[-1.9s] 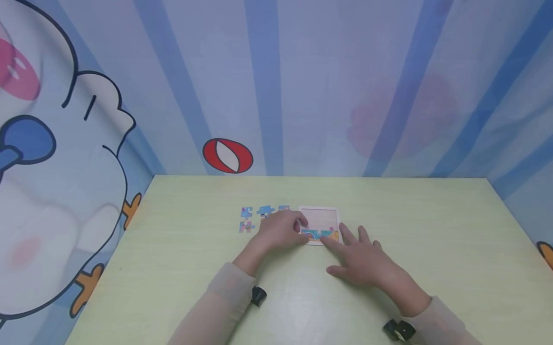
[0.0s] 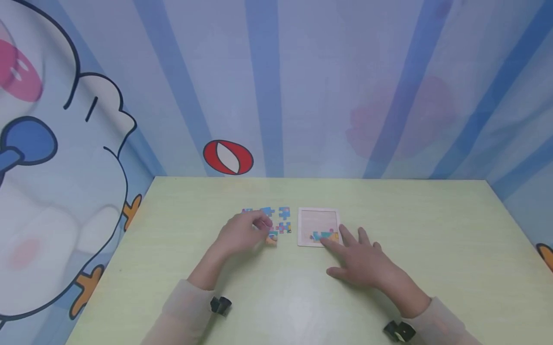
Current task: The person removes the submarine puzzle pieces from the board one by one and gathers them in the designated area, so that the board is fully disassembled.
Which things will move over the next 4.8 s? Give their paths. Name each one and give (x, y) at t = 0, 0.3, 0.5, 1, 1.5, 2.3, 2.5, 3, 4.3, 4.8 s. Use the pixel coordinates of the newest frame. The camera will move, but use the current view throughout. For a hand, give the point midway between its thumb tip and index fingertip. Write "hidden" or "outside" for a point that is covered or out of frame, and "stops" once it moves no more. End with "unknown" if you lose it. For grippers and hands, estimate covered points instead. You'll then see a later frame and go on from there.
blue and orange corner puzzle piece: (272, 238) (251, 245) (244, 248) stops
left hand: (270, 224) (251, 230) (246, 233) (243, 230) (266, 225) (298, 226) (306, 227) (314, 233) stops

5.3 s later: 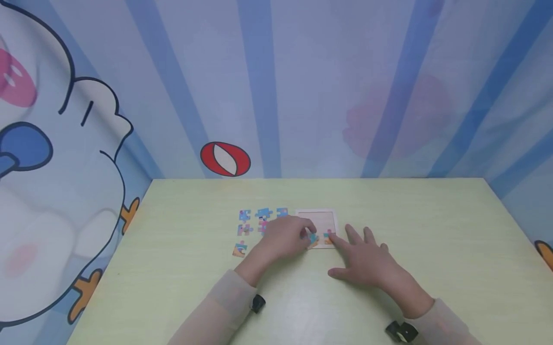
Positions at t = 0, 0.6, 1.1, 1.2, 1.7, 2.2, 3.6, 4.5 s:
blue puzzle piece with orange edge: (312, 241) (290, 244) (265, 249) (263, 250) (259, 248) stops
left hand: (308, 230) (289, 231) (268, 236) (266, 237) (263, 235) (278, 230) (321, 232) (320, 230)

